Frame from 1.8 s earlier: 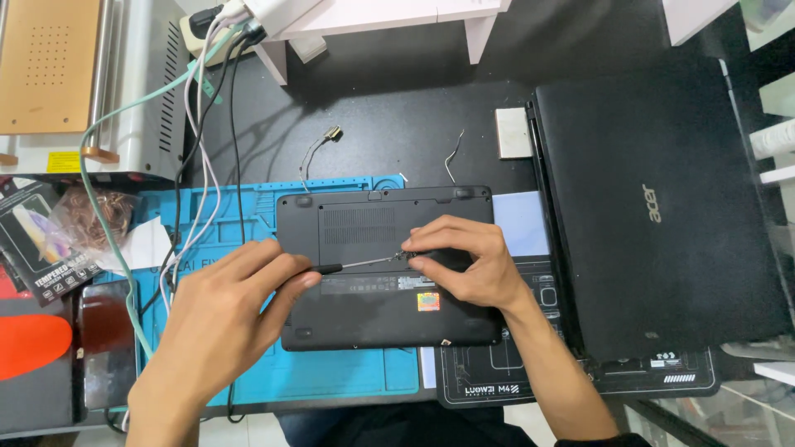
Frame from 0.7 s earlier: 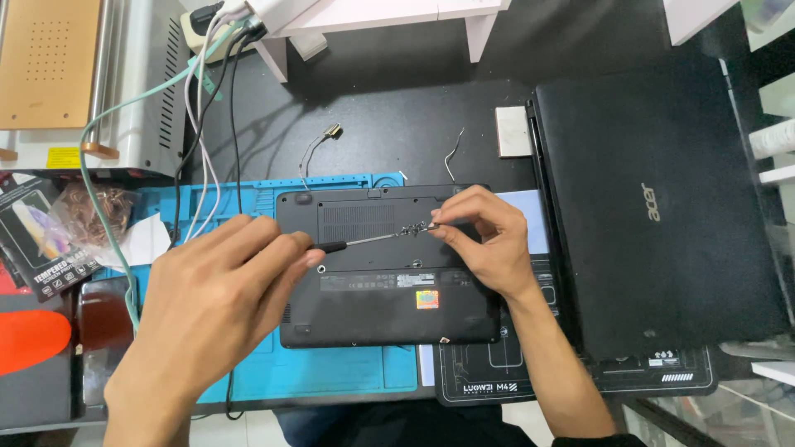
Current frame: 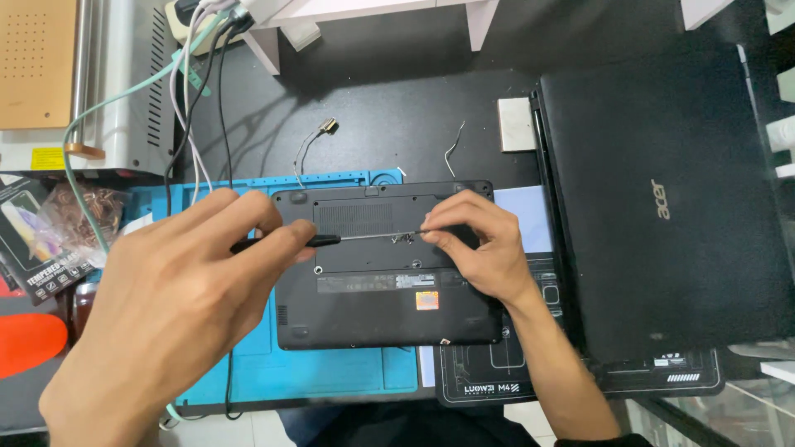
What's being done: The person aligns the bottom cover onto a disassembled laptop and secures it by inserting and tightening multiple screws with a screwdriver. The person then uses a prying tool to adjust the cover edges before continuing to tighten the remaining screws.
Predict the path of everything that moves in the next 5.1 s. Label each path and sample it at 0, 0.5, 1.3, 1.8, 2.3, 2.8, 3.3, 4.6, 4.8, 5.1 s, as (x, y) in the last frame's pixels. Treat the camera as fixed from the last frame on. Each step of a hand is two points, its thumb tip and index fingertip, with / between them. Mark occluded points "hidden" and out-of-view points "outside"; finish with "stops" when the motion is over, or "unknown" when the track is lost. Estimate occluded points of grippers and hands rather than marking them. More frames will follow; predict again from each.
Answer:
black-handled screwdriver: (333, 240) (351, 215) hidden hidden hidden (400, 189) (343, 217) (356, 234) (355, 239) (355, 244)
cluster of small screws: (404, 237) (387, 210) hidden hidden (422, 195) (430, 189) (416, 216) (418, 224) stops
left hand: (294, 265)/(296, 237) (310, 248)/(319, 226) (391, 216)/(396, 210) (397, 200)/(401, 184) (370, 193)/(377, 178) (387, 189)/(370, 173) (315, 226)/(302, 210) (336, 245)/(315, 238) (335, 248)/(314, 246) (334, 251)/(313, 254)
right hand: (427, 237)/(430, 227) (423, 229)/(428, 185) (431, 230)/(435, 189) (428, 231)/(436, 185) (420, 231)/(432, 184) (429, 219)/(434, 187) (436, 221)/(436, 215) (426, 230)/(428, 226) (434, 231)/(426, 227) (433, 232)/(428, 228)

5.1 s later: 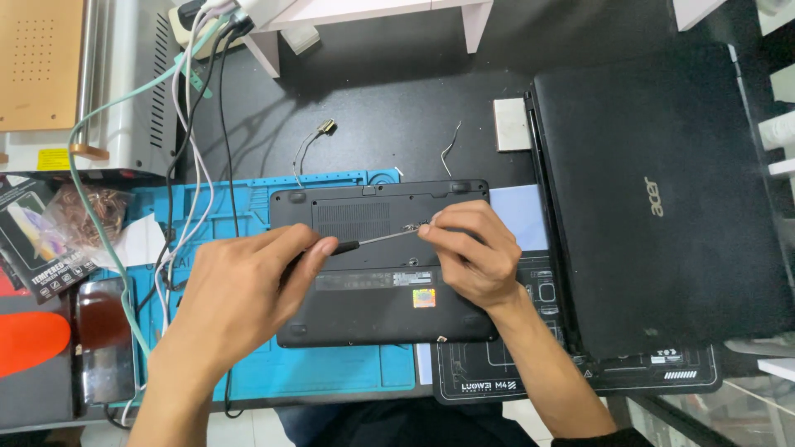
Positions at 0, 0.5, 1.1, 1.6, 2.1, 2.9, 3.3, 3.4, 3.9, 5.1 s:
black-handled screwdriver: (352, 245) (337, 230) (351, 224) (350, 223) (344, 232) hidden hidden hidden hidden hidden
cluster of small screws: (412, 228) (422, 208) (436, 200) (434, 202) (428, 215) (436, 347) hidden hidden hidden hidden
left hand: (330, 252)/(310, 255) (312, 243)/(300, 233) (328, 238)/(315, 227) (325, 236)/(315, 226) (321, 249)/(308, 236) (383, 397)/(386, 374) (415, 397)/(412, 377) (432, 402)/(425, 383) (448, 396)/(419, 380) (443, 396)/(424, 374)
right hand: (430, 232)/(425, 228) (460, 203)/(464, 200) (470, 200)/(468, 196) (469, 200)/(467, 196) (458, 207)/(457, 202) (431, 209)/(433, 186) stops

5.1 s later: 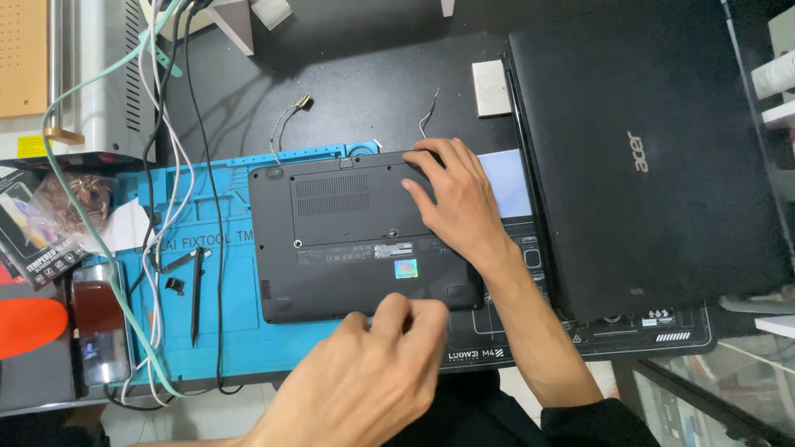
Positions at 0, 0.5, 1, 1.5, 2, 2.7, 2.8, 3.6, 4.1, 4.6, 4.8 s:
left hand: (414, 366)/(395, 346) (416, 365)/(388, 350) (312, 267)/(321, 240) (310, 166)/(312, 152) (322, 157)/(327, 143) (347, 167)/(358, 143) (345, 169)/(352, 147) (352, 169)/(360, 144) (365, 167)/(374, 144) (345, 169)/(349, 151) (346, 166)/(349, 147)

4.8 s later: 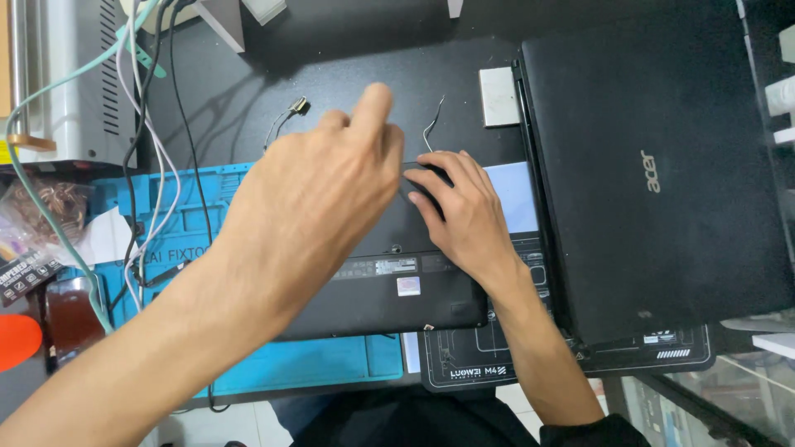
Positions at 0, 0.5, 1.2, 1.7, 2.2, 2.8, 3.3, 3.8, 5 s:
left hand: (346, 182)/(350, 162) (370, 186)/(373, 164) (354, 204)/(352, 195) (363, 199)/(371, 180) (368, 205)/(369, 170) (335, 173)/(338, 152) (333, 189)/(355, 147) (333, 184)/(349, 152) (332, 198)/(338, 175)
right hand: (414, 197)/(414, 174) (411, 203)/(413, 174) (414, 209)/(421, 175) (405, 233)/(415, 222) (407, 231)/(421, 232) (403, 222)/(403, 203) (404, 226)/(416, 225) (406, 224)/(407, 204) (412, 210)/(412, 202)

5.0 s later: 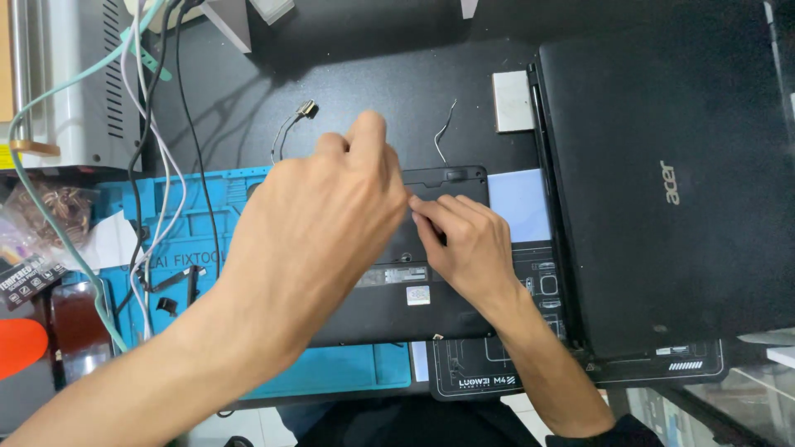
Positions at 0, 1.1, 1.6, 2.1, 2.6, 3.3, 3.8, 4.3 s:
left hand: (342, 207)/(349, 184) (368, 205)/(369, 187) (355, 206)/(359, 189) (353, 195)/(364, 166) (340, 190)/(350, 170) (347, 192)/(366, 163) (336, 180)/(346, 155) (329, 180)/(345, 151)
right hand: (421, 216)/(421, 207) (425, 221)/(435, 224) (424, 221)/(436, 225) (421, 217)/(425, 216) (419, 214)/(414, 201) stops

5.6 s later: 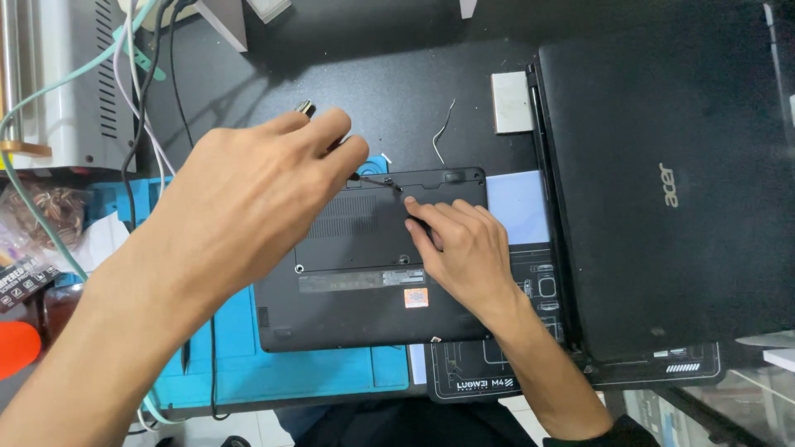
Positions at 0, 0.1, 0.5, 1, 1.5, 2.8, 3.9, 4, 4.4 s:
black-handled screwdriver: (355, 176) (354, 175) (361, 182) (351, 179) (369, 179) (381, 181) (381, 181) (382, 181) (387, 183)
left hand: (323, 185)/(327, 165) (323, 180)/(324, 168) (322, 187)/(336, 162) (336, 179)/(326, 161) (327, 186)/(337, 163) (358, 192)/(338, 170) (353, 189)/(337, 169) (358, 189)/(344, 167) (342, 187)/(355, 163)

